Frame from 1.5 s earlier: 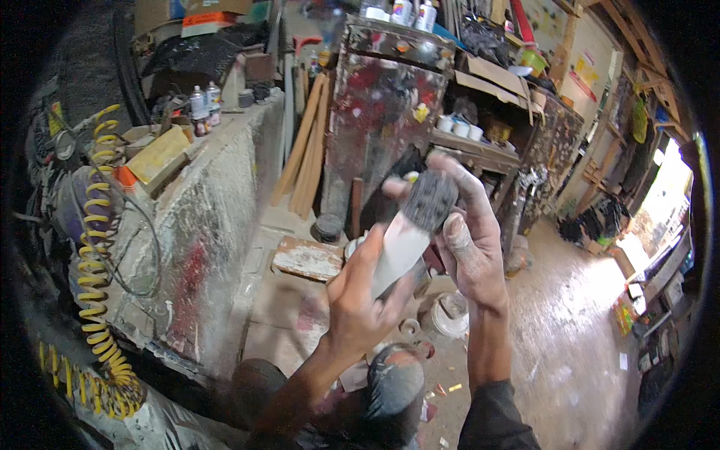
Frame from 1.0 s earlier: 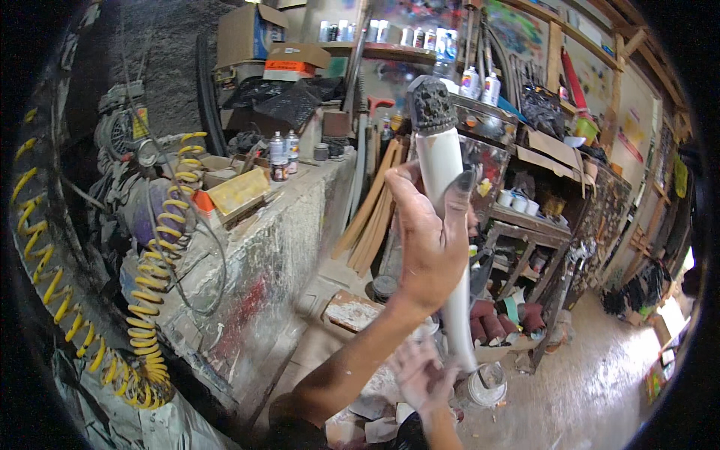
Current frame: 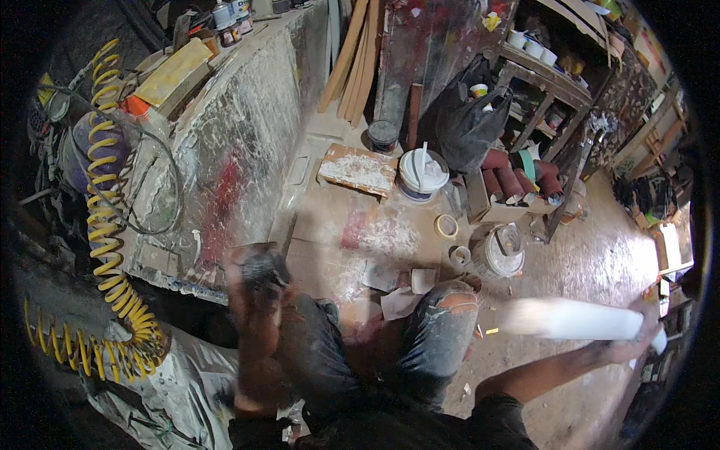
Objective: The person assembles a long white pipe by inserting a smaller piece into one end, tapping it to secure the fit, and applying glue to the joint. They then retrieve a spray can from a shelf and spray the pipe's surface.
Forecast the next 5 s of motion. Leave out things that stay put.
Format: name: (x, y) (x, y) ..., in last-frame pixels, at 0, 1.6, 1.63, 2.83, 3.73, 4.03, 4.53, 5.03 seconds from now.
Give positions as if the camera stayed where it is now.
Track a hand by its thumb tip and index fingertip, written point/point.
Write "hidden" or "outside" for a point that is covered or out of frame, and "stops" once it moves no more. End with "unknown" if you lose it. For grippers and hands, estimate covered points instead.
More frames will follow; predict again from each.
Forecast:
long white pipe: (585, 321) (564, 274) (565, 273) (595, 172) (540, 261) (527, 269) (554, 302) (574, 343)
dark ornate end cap: (262, 268) (413, 292) (411, 291) (456, 276) (442, 253) (429, 249) (484, 272) (515, 295)
left hand: (313, 282)/(309, 258) (422, 315)/(425, 268) (421, 314)/(423, 266) (463, 304)/(453, 248) (438, 264)/(441, 247) (430, 257)/(430, 242) (479, 283)/(488, 261) (491, 298)/(501, 272)
right hand: (664, 312)/(651, 316) (670, 238)/(657, 249) (668, 239)/(655, 248) unknown

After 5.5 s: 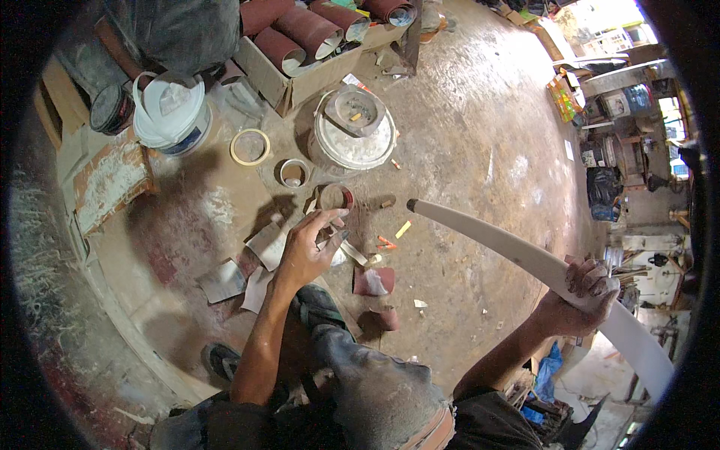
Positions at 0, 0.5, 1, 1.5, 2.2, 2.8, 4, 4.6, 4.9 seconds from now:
long white pipe: (557, 273) (547, 274) (555, 260) (562, 341) (581, 366) (586, 343) (554, 215) (560, 246) (554, 253)
dark ornate end cap: (413, 206) (410, 200) (410, 196) (395, 369) (397, 383) (427, 346) (440, 296) (392, 269) (392, 256)
left hand: (341, 235)/(341, 213) (342, 246)/(339, 227) (369, 256)/(345, 195) (389, 379)/(381, 342) (397, 402)/(375, 351) (398, 346)/(388, 325) (296, 258)/(297, 256) (374, 304)/(383, 264) (380, 327)/(373, 271)
right hand: (602, 295)/(586, 288) (548, 252)/(530, 250) (619, 281)/(602, 293) (641, 307)/(624, 321) (652, 334)/(663, 296) (648, 309)/(656, 291) (543, 208)/(540, 202) (620, 225)/(619, 204) (635, 239)/(632, 220)

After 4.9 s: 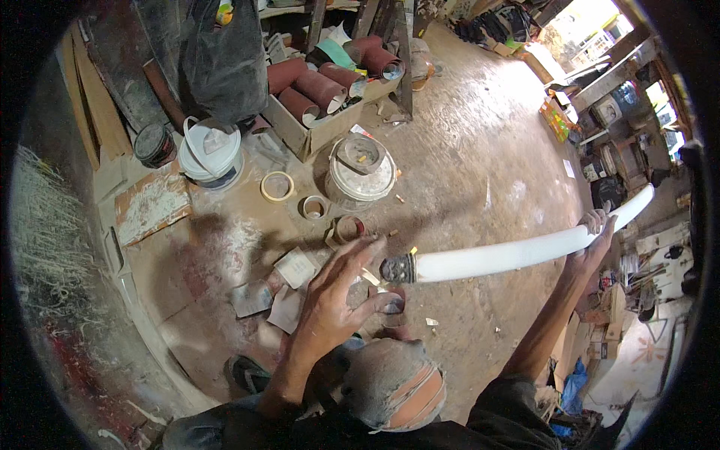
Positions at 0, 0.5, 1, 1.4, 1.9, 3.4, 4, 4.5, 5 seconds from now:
long white pipe: (540, 247) (534, 255) (524, 257) (528, 259) (591, 284) outside outside outside outside
dark ornate end cap: (398, 269) (389, 289) (380, 301) (390, 306) hidden hidden outside hidden outside
strip of masking tape: hidden hidden hidden hidden hidden outside outside outside (174, 429)
left hand: (383, 296)/(373, 245) (388, 306)/(380, 271) (373, 299)/(363, 290) (391, 314)/(383, 278) (326, 344)/(315, 310) unknown
right hand: (613, 215)/(607, 200) (614, 211)/(603, 193) (614, 212)/(606, 199) (619, 214)/(606, 212) (498, 316)/(503, 278) outside outside outside outside/(266, 429)

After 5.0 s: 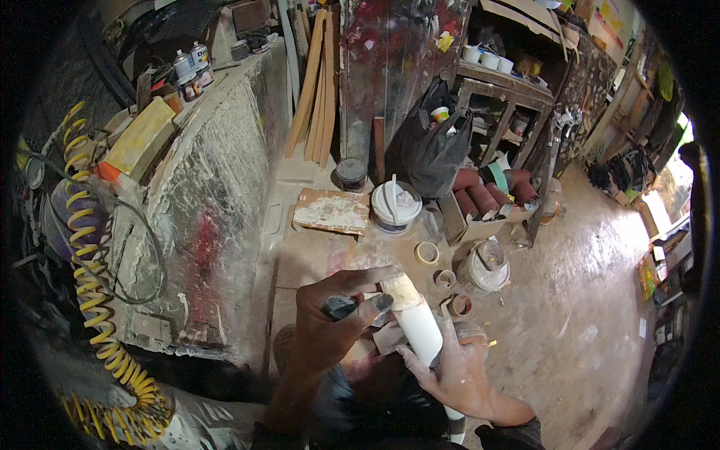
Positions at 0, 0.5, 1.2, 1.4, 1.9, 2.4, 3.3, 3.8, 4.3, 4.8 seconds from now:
long white pipe: (423, 337) (409, 351) (405, 345) (411, 347) (412, 341) (426, 339) (436, 354) (424, 338) (417, 342) (425, 367)
dark ornate end cap: (339, 306) (337, 304) (328, 309) (323, 315) (330, 328) (338, 309) (347, 325) (344, 316) (351, 299) (348, 300)
strip of masking tape: (401, 291) (393, 296) (390, 305) (391, 299) (392, 297) (417, 289) (430, 298) (420, 293) (410, 304) (410, 308)
left hand: (375, 304)/(378, 276) (379, 299)/(379, 280) (371, 306)/(371, 283) (370, 308)/(366, 288) (366, 309)/(361, 290) (381, 299)/(376, 266) (402, 312)/(401, 280) (390, 301)/(400, 273) (400, 308)/(401, 279) (407, 319)/(397, 286)
right hand: (405, 357)/(429, 324) (394, 366)/(398, 332) (401, 351)/(400, 307) (395, 354)/(411, 300) (390, 349)/(421, 300) (426, 334)/(406, 304) (454, 336)/(408, 329) (407, 342)/(418, 304) (405, 347)/(422, 292) (435, 309)/(439, 293)

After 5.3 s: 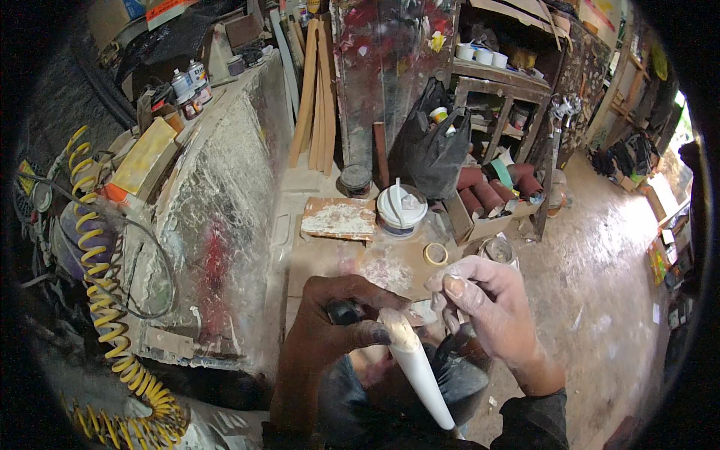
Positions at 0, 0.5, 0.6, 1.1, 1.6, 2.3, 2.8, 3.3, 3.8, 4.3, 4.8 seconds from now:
long white pipe: (420, 377) (422, 381) (423, 384) (419, 381) (421, 379) (444, 356) (445, 353) (445, 362) (449, 351) (510, 317) (444, 330)
dark ornate end cap: (344, 312) (347, 308) (347, 308) (342, 313) (348, 310) (331, 326) (321, 313) (347, 335) (336, 315) (327, 296) (319, 279)
strip of masking tape: (398, 328) (396, 328) (395, 330) (396, 332) (401, 334) (421, 306) (416, 305) (419, 313) (428, 297) (513, 234) (418, 269)
left hand: (390, 341)/(395, 301) (378, 331)/(390, 302) (381, 331)/(389, 301) (385, 339)/(387, 305) (388, 342)/(394, 294) (386, 321)/(382, 301) (380, 313)/(373, 291) (383, 330)/(379, 307) (406, 323)/(399, 290) (345, 278)/(334, 264) (362, 261)/(349, 251)
right hand: (449, 279)/(437, 297) (424, 347)/(431, 335) (421, 350)/(426, 335) (426, 343)/(432, 332) (448, 315)/(440, 321) (434, 378)/(420, 341) (430, 372)/(423, 339) (431, 386)/(422, 361) (432, 375)/(428, 341) (521, 321)/(490, 316) (424, 348)/(438, 309)

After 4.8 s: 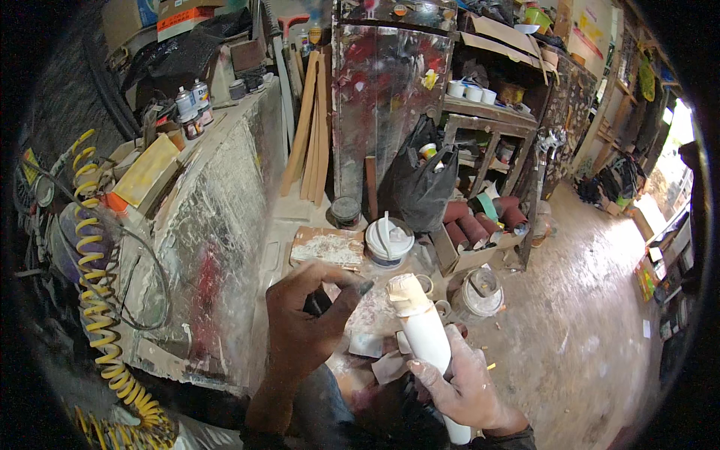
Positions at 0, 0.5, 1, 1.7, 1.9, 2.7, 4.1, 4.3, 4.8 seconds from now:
long white pipe: (431, 349) (426, 351) (487, 330) (472, 357) (467, 361) (463, 379) (509, 323) (493, 323) (477, 306)
dark ornate end cap: (317, 301) hidden hidden (351, 299) (360, 312) (348, 338) hidden (284, 288) hidden
strip of masking tape: (406, 295) (401, 299) (467, 250) (467, 299) (460, 305) (438, 326) (294, 225) (329, 292) hidden
left hand: (357, 286)/(344, 277) (381, 341)/(387, 321) (314, 299)/(320, 294) (385, 295)/(396, 290) (413, 304)/(422, 281) (401, 344)/(406, 315) (300, 232)/(304, 234) (294, 270)/(295, 265) (304, 406)/(283, 371)
right hand: (413, 365)/(424, 331) (411, 370)/(416, 337) (487, 330)/(459, 341) (475, 383)/(446, 367) (463, 381)/(447, 358) (479, 395)/(443, 398) (474, 338)/(474, 298) (506, 330)/(467, 336) (492, 286)/(465, 300)

